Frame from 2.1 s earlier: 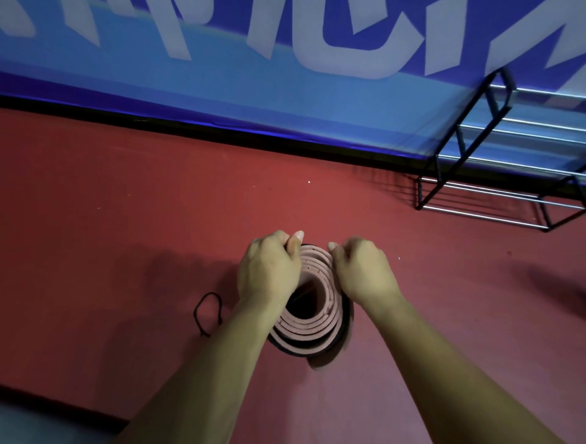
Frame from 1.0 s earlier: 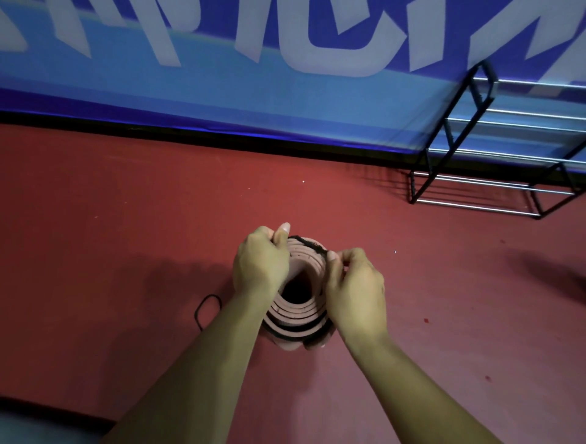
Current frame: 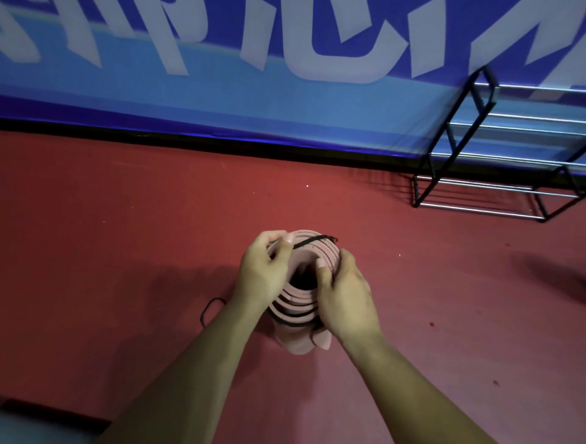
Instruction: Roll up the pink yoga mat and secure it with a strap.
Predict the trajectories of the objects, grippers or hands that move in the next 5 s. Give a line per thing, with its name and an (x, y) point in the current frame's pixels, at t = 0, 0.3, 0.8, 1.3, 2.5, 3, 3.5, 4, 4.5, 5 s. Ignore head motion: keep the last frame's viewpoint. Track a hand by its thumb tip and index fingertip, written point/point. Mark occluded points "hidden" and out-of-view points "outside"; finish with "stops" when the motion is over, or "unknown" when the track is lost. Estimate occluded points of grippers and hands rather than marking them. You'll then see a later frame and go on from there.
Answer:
pink yoga mat: (302, 291) (292, 295) (293, 292) (294, 287) (302, 287) (304, 288) (305, 286) (302, 285) (314, 285) (307, 285)
black elastic loop strap: (296, 324) (287, 327) (293, 326) (299, 331) (297, 327) (306, 333) (301, 316) (320, 282) (316, 304) (307, 312)
left hand: (289, 235)/(288, 236) (285, 257)/(280, 248) (273, 230)/(273, 241) (274, 235)/(266, 247) (277, 236)/(281, 243) (262, 234)/(263, 235) (268, 240)/(274, 261) (309, 251)/(280, 214) (319, 240)/(299, 223) (304, 241)/(280, 218)
right hand: (323, 260)/(331, 252) (316, 261)/(328, 248) (316, 260)/(326, 236) (329, 234)/(328, 251) (364, 244)/(344, 259) (343, 259)/(337, 258) (362, 246)/(348, 258) (347, 251)/(340, 262) (347, 246)/(342, 256) (349, 256)/(336, 263)

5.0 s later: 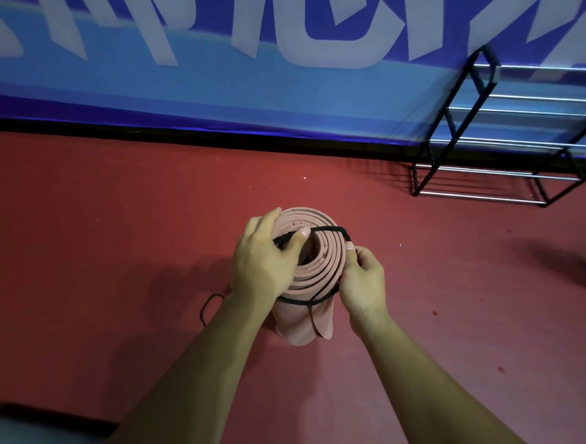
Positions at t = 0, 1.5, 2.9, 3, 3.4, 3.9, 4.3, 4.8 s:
pink yoga mat: (308, 275) (312, 273) (302, 283) (301, 284) (292, 293) (301, 301) (304, 317) (300, 322)
black elastic loop strap: (309, 302) (313, 313) (300, 306) (298, 307) (304, 321) (293, 315) (295, 326) (289, 350)
left hand: (303, 228)/(278, 205) (291, 210)/(278, 232) (262, 230)/(269, 243) (256, 241)/(256, 226) (289, 293)/(251, 240) (313, 313)/(269, 249) (307, 302)/(264, 250) (295, 303)/(258, 255)
right hand: (351, 243)/(338, 250) (334, 213)/(332, 228) (328, 232)/(341, 221) (327, 233)/(338, 223) (327, 249)/(330, 232) (308, 319)/(333, 247) (311, 307)/(340, 247) (302, 309)/(325, 253)

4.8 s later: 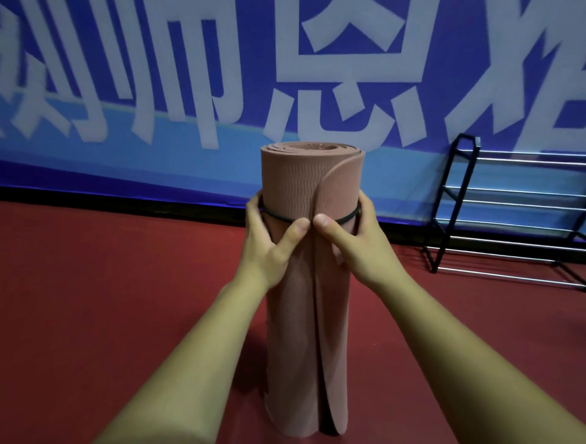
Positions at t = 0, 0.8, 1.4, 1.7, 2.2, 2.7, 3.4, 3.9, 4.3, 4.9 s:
pink yoga mat: (309, 279) (321, 280) (326, 282) (324, 284) (328, 272) (307, 276) (296, 276) stops
black elastic loop strap: (298, 222) (328, 206) (328, 206) (328, 206) (328, 206) (328, 206) (296, 242) (296, 259) (299, 267) (298, 285)
left hand: (306, 219)/(267, 190) (326, 227)/(274, 196) (333, 229)/(276, 192) (328, 242)/(274, 204) (338, 262)/(290, 220) (297, 213)/(251, 183) (289, 208)/(246, 175) (290, 227)/(249, 193) (296, 254)/(252, 211) (299, 258)/(261, 218)
right hand: (315, 221)/(342, 187) (334, 230)/(374, 198) (355, 211)/(350, 224) (350, 245)/(365, 221) (358, 247)/(373, 234) (343, 222)/(363, 213) (310, 222)/(348, 188) (307, 239)/(347, 196) (309, 266)/(348, 222) (305, 266)/(334, 223)

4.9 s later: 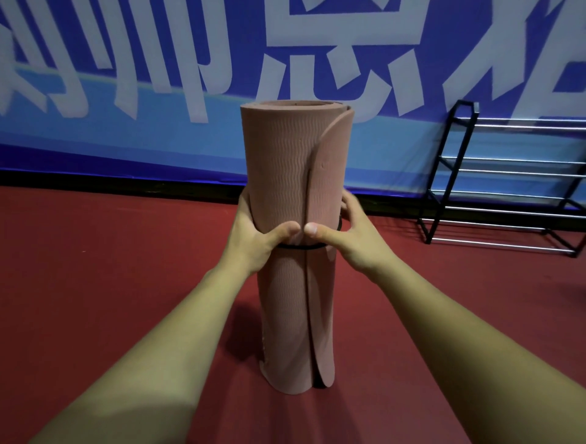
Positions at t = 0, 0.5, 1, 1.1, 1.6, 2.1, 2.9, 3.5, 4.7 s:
pink yoga mat: (297, 245) (295, 242) (299, 243) (297, 240) (301, 233) (310, 227) (320, 230) (324, 234) (335, 225)
black elastic loop strap: (299, 247) (296, 260) (302, 263) (301, 264) (305, 244) (316, 241) (320, 240) (330, 252) (331, 245)
left hand: (298, 222)/(258, 186) (295, 240)/(254, 200) (306, 253)/(263, 212) (302, 242)/(259, 207) (308, 219)/(262, 195) (318, 215)/(266, 195) (341, 254)/(276, 208) (324, 228)/(281, 203) (355, 222)/(295, 210)
right hand: (304, 231)/(332, 189) (300, 251)/(328, 198) (306, 261)/(331, 210) (302, 248)/(327, 200) (321, 204)/(335, 195) (338, 198)/(347, 189) (358, 206)/(343, 209) (369, 211)/(367, 203) (386, 200)/(367, 212)

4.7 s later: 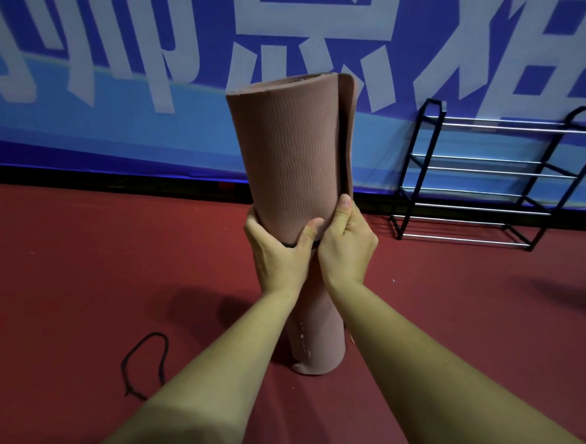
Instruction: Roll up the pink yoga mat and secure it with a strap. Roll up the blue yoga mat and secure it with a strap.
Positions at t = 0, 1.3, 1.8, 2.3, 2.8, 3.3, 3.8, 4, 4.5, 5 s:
pink yoga mat: (302, 222) (321, 234) (326, 234) (330, 318) stops
black elastic loop strap: (295, 244) (324, 260) (330, 264) (323, 267) (323, 267) hidden hidden hidden hidden hidden
left hand: (318, 221)/(257, 207) (327, 246)/(284, 223) (327, 252)/(281, 212) (280, 276)/(251, 253) outside unknown
right hand: (350, 197)/(333, 209) (356, 237)/(371, 232) (349, 245)/(369, 230) (311, 294)/(323, 278) (15, 353)/(84, 313) unknown

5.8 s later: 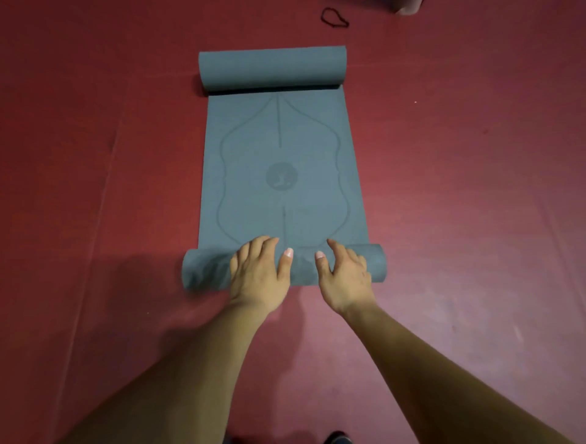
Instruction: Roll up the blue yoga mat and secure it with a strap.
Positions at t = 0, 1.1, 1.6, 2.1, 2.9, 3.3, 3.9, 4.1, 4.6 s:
blue yoga mat: (282, 174) (286, 213) (288, 245) (289, 263) (292, 271) (291, 268) (291, 264) stops
left hand: (290, 250)/(275, 238) (270, 328)/(263, 319) (281, 396)/(273, 381) (280, 420)/(272, 399) (284, 409)/(273, 396) (284, 397)/(269, 392) (287, 400)/(277, 388) (286, 398)/(278, 386) (288, 398)/(282, 384)
right hand: (321, 252)/(330, 239) (286, 329)/(298, 316) (289, 398)/(299, 375) (298, 422)/(303, 401) (298, 416)/(304, 400) (298, 401)/(305, 393) (290, 401)/(294, 387) (294, 406)/(296, 390) (297, 399)/(298, 383)

